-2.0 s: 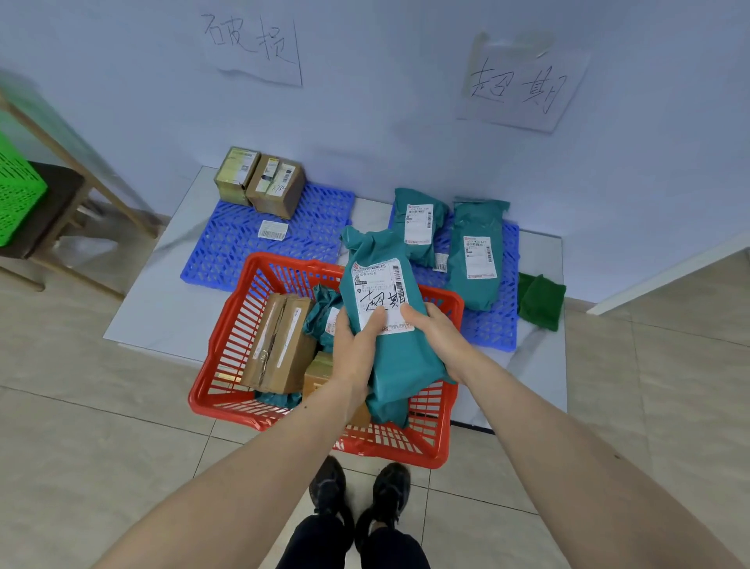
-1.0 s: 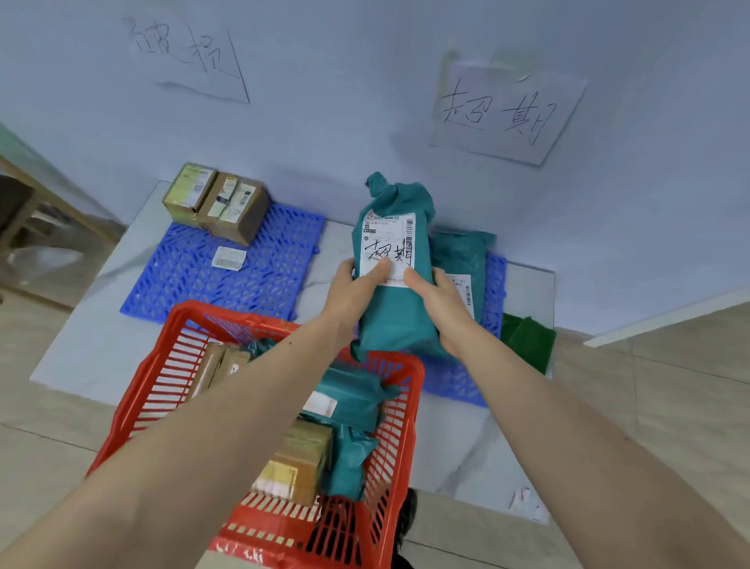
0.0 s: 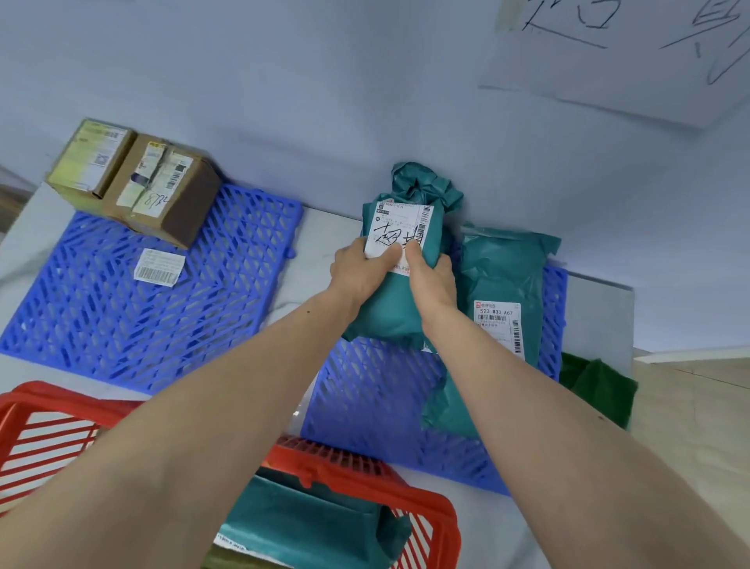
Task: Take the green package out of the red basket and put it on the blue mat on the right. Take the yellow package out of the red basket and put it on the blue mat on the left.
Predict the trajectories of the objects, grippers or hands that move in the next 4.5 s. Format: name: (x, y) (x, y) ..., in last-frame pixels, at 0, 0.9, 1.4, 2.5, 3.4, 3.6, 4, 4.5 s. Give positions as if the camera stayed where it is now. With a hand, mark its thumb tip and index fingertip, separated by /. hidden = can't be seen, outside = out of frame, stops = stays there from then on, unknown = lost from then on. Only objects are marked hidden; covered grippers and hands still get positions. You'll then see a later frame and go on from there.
small box with yellow label: (240, 561) (240, 561) (240, 561) (240, 561) (240, 561) outside outside outside
left hand: (404, 242)/(388, 248) (396, 248)/(377, 247) (368, 232)/(329, 231) (107, 553)/(132, 516) outside outside outside outside
right hand: (410, 237)/(416, 254) (412, 244)/(431, 262) (435, 261)/(448, 271) (226, 536)/(254, 502) outside outside outside outside

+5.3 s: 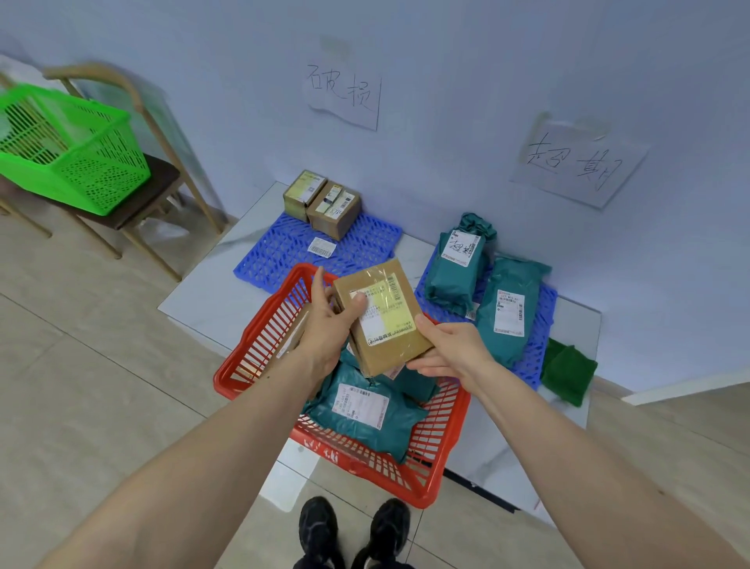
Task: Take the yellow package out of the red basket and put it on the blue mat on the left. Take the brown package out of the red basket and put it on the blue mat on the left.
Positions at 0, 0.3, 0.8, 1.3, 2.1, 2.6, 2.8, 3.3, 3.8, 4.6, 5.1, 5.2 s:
small box with yellow label: (382, 317) (378, 290) (314, 265) (283, 234) (345, 209) (363, 218) stops
long brown taped box: (293, 338) (293, 338) (293, 338) (293, 338) (293, 338) (293, 338) (293, 338) (293, 338) (293, 338) (293, 338) (305, 347) (306, 348)
left hand: (363, 298)/(329, 270) (369, 309)/(352, 281) (300, 276)/(291, 256) (264, 238)/(264, 223) (333, 209)/(332, 199) (352, 221)/(345, 202) (351, 225)/(347, 205) (344, 215)/(334, 204) (324, 218)/(319, 212) (299, 298)/(304, 292) (291, 340)/(297, 336) (289, 343)/(295, 338)
right hand: (415, 316)/(415, 339) (399, 304)/(404, 323) (331, 278)/(334, 298) (286, 241)/(302, 252) (350, 213)/(357, 222) (369, 225)/(372, 230) (369, 225)/(372, 231) (372, 223)/(382, 234) (351, 224)/(357, 231) (327, 309)/(326, 310) (312, 348)/(334, 360) (310, 348)/(336, 362)

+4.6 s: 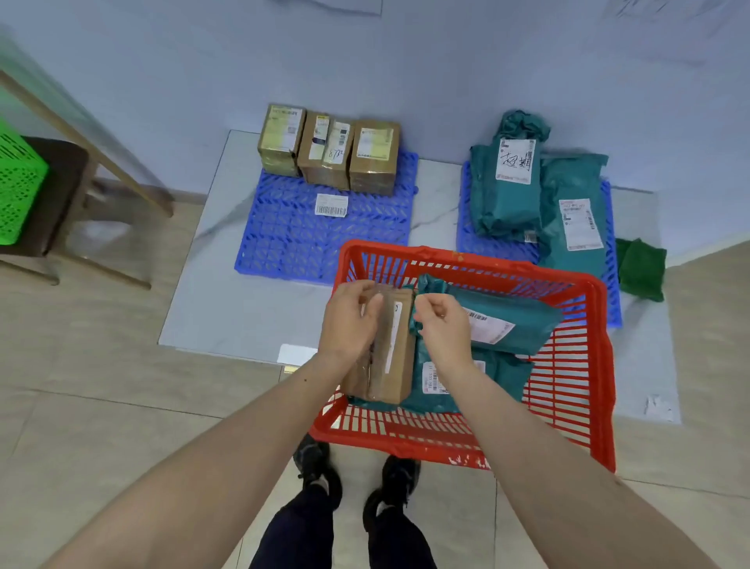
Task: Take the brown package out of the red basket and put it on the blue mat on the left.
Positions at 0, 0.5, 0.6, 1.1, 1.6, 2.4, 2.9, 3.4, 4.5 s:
long brown taped box: (383, 345) (381, 340) (381, 340) (380, 340) (391, 344) (403, 319) (403, 304) (360, 275) (264, 211)
left hand: (378, 293)/(376, 282) (372, 343)/(371, 333) (369, 346)/(369, 336) (371, 348)/(368, 337) (380, 345)/(370, 328) (391, 328)/(376, 308) (393, 314)/(375, 294) (333, 278)/(323, 264) (231, 193)/(235, 195)
right hand: (419, 296)/(417, 298) (396, 341)/(416, 343) (392, 342)/(416, 343) (393, 344)/(404, 346) (408, 346)/(411, 352) (435, 329)/(424, 330) (440, 309)/(436, 304) (383, 276)/(381, 274) (275, 200)/(273, 209)

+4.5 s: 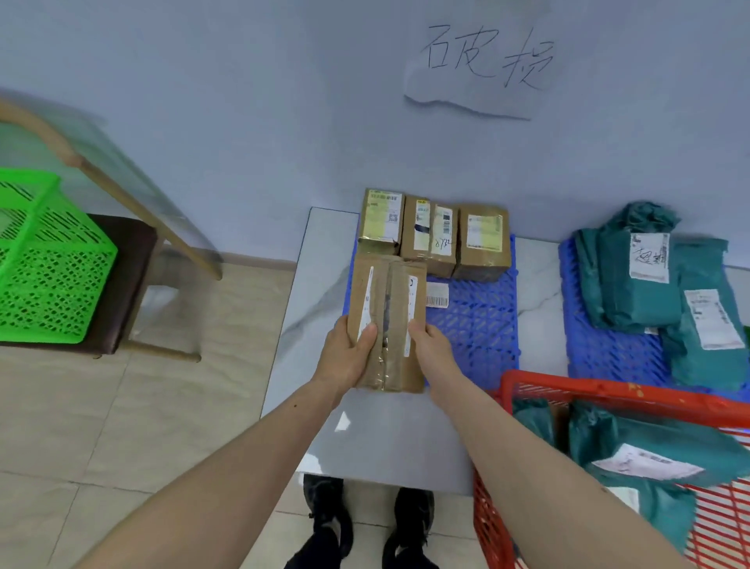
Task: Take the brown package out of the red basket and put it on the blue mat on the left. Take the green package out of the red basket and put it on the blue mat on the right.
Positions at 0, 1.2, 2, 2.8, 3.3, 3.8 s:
long brown taped box: (388, 324) (381, 304) stops
green package with printed label: (656, 452) (656, 452) (656, 452) (656, 452) (656, 452) (630, 445)
left hand: (373, 320)/(370, 317) (377, 309)/(360, 302) (406, 337)/(403, 349) (596, 472)/(571, 459) (632, 461)/(599, 450) (637, 458)/(617, 463)
right hand: (413, 321)/(404, 326) (391, 302)/(403, 308) (455, 354)/(456, 352) (686, 533)/(668, 512) (714, 507)/(704, 492) (701, 476)/(698, 434)

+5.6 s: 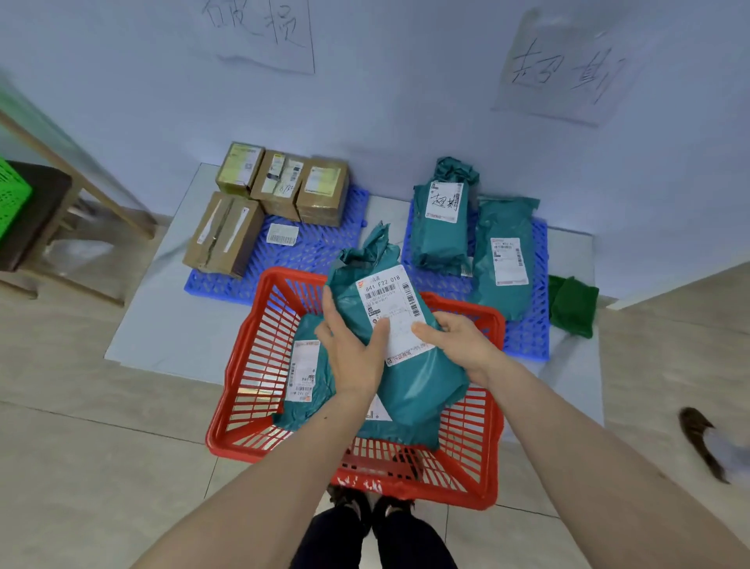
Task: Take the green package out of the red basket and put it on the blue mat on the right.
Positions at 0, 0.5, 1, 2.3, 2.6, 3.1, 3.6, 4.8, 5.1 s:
green package with printed label: (395, 328) (460, 276) (516, 239) (489, 224) (496, 218) stops
left hand: (387, 321)/(329, 290) (464, 277)/(435, 264) (522, 242)/(503, 228) (480, 220)/(450, 198) (488, 214)/(464, 192) (461, 241)/(447, 231) (377, 295)/(370, 287) (304, 375)/(295, 377) (301, 375)/(298, 375)
right hand: (412, 329)/(410, 329) (483, 272)/(477, 276) (532, 237)/(535, 233) (499, 219)/(517, 221) (512, 214)/(527, 209) (501, 238)/(502, 230) (432, 299)/(440, 287) (337, 382)/(346, 378) (319, 373)/(329, 379)

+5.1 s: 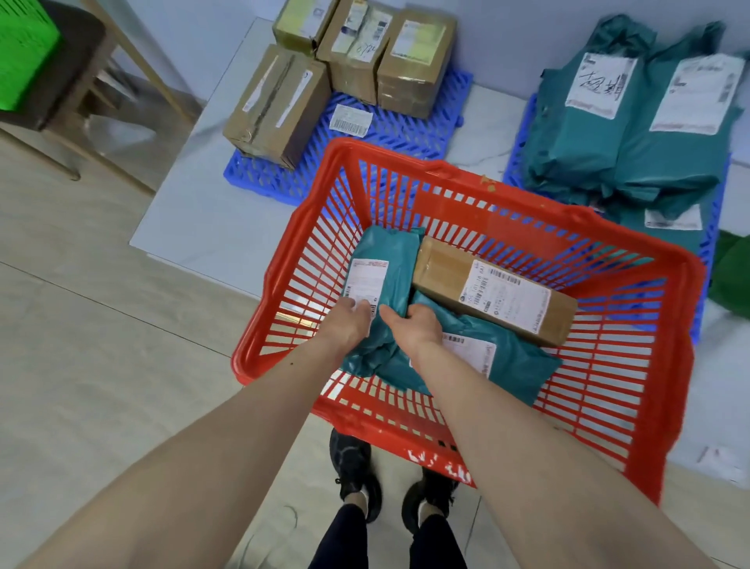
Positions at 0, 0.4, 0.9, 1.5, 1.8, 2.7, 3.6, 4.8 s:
green package with printed label: (377, 297) (379, 295) (402, 295) (470, 269) (508, 300) (513, 279) (556, 235) (642, 120)
left hand: (360, 303)/(355, 302) (359, 293)/(355, 297) (395, 263)/(372, 263) (513, 269)/(428, 226) (540, 300)/(409, 147) (621, 344)/(540, 285) (652, 232)/(604, 213) (732, 72)/(655, 40)
right hand: (383, 304)/(393, 315) (400, 302)/(409, 311) (456, 287)/(450, 295) (534, 330)/(564, 273) (612, 367)/(605, 288) (697, 228)/outside (694, 233)/(689, 218) (749, 77)/(748, 80)

